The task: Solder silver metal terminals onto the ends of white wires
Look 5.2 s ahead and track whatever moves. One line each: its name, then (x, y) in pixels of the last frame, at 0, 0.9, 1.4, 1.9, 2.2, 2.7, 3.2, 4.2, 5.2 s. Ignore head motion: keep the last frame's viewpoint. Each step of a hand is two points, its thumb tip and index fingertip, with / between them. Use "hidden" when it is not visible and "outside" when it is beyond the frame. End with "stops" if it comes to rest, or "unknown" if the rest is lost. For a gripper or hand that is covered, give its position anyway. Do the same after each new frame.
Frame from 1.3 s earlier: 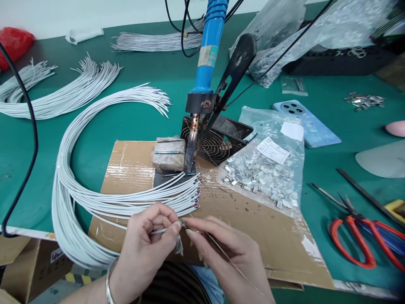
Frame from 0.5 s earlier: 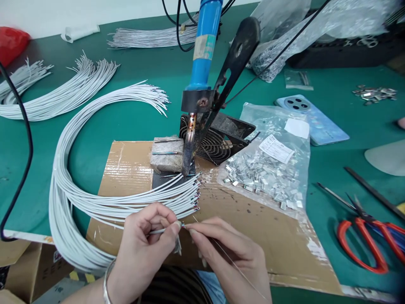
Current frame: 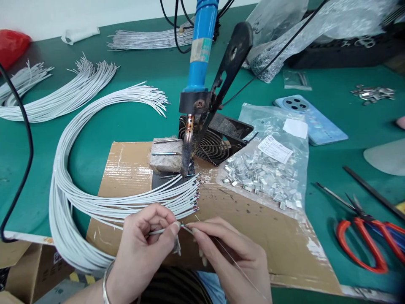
white wire: (158, 231) (161, 230) (162, 228) (162, 215) (159, 203) (159, 190) (161, 186) stops
thin solder wire: (231, 258) (230, 252) (229, 250) (211, 220) (226, 244) (220, 220) (224, 213) (225, 214) (226, 216)
silver metal terminal: (182, 225) (186, 225) (187, 224) (183, 211) (180, 198) (182, 183) (184, 176) stops
left hand: (184, 226)/(176, 232) (183, 226)/(179, 234) (183, 227)/(181, 234) (181, 212)/(179, 217) (178, 200)/(176, 203) (179, 184)/(177, 189) (179, 181)/(178, 184) stops
right hand: (191, 229)/(188, 229) (189, 221)/(184, 219) (190, 220)/(185, 217) (214, 214)/(204, 208) (204, 208)/(206, 225) (198, 196)/(203, 209) (201, 188)/(206, 203) stops

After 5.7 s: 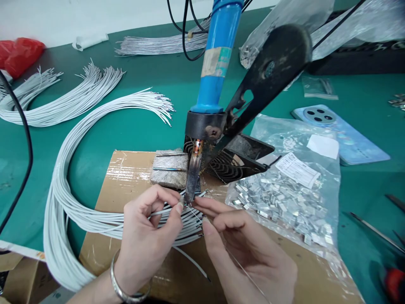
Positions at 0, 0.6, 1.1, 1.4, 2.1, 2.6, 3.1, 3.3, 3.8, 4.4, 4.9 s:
thin solder wire: (238, 263) (236, 262) (235, 261) (235, 261) (235, 262) (233, 259) (232, 259) (232, 259) (230, 261) (229, 259) (228, 257)

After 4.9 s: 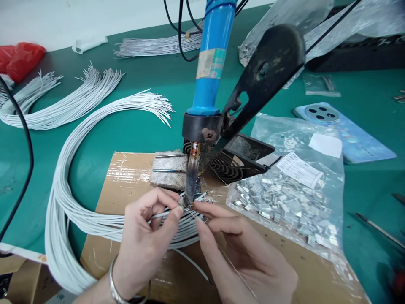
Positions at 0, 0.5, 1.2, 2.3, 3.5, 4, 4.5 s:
white wire: (160, 215) (160, 216) (160, 216) (159, 215) outside outside outside
silver metal terminal: (187, 206) (188, 206) (188, 207) (186, 207) outside stops
left hand: (182, 205)/(180, 218) (182, 205)/(182, 216) (182, 207)/(182, 218) (182, 206)/(181, 216) outside (116, 242)/(124, 241) (112, 241)/(121, 240)

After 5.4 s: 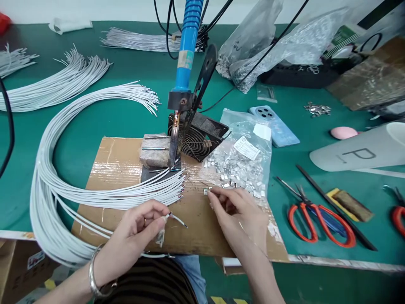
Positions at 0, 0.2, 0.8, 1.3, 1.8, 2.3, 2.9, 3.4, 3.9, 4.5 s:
white wire: (149, 221) (145, 221) (145, 221) (144, 231) (148, 233) (145, 224) (152, 227) (150, 222) (150, 222) (152, 219)
thin solder wire: (250, 239) (228, 231) (220, 240) (205, 244) (201, 246) (192, 242) (199, 240) (198, 236) (211, 224) (207, 225)
silver metal terminal: hidden hidden (189, 213) (169, 224) (169, 225) (169, 217) (174, 221) (172, 217) (184, 213) (176, 212)
handful of silver terminals: (227, 183) (226, 185) (221, 194) stops
left hand: (167, 215)/(169, 218) (165, 211)/(172, 213) (164, 211)/(160, 221) (169, 217)/(158, 229) (166, 216)/(166, 228) (168, 214)/(164, 221) (169, 217)/(169, 227) (169, 212)/(165, 221) (167, 211)/(165, 221) (170, 211)/(168, 219)
right hand: (212, 193)/(212, 194) (204, 190)/(205, 192) (190, 211)/(187, 211) (170, 222)/(164, 219) (170, 219)/(162, 221) (171, 224)/(166, 219) (173, 218)/(169, 223) (173, 219)/(168, 219) (186, 209)/(182, 211) (180, 208)/(176, 203)

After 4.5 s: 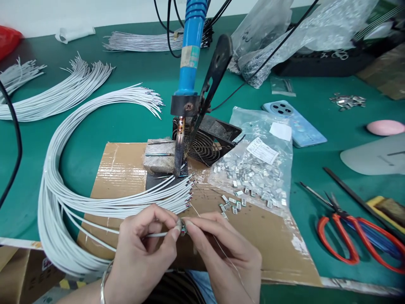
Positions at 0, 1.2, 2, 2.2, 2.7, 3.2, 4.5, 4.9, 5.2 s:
white wire: (157, 235) (158, 226) (152, 201) (152, 198) (153, 195) (154, 189) stops
thin solder wire: (220, 246) (235, 261) (211, 222) (208, 217) (219, 228) (222, 221) stops
silver metal terminal: (183, 227) (183, 219) (175, 192) (175, 187) (175, 183) (176, 178) stops
left hand: (176, 225)/(174, 235) (177, 218)/(176, 226) (172, 194)/(168, 200) (171, 190)/(168, 197) (172, 187)/(169, 193) (173, 181)/(170, 186) stops
right hand: (188, 224)/(183, 218) (215, 219)/(197, 204) (192, 207)/(193, 218) (193, 201)/(196, 216) (189, 195)/(193, 212) (192, 188)/(195, 205) (190, 186)/(195, 203) stops

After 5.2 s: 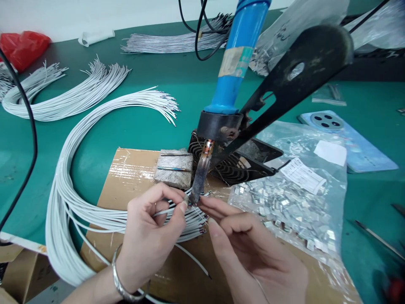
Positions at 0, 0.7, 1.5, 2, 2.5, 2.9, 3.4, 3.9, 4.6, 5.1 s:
thin solder wire: (257, 282) (257, 285) (254, 281) (253, 278) (253, 278) (252, 276) (252, 276) (250, 275) (247, 272) (246, 269)
right hand: (207, 218)/(215, 241) (210, 219)/(214, 244) (208, 220)/(213, 242) (207, 219)/(211, 239) (208, 219)/(210, 238) (207, 218)/(211, 237) (206, 218)/(210, 237) (206, 218)/(210, 239) (205, 218)/(209, 236) (205, 219)/(209, 235)

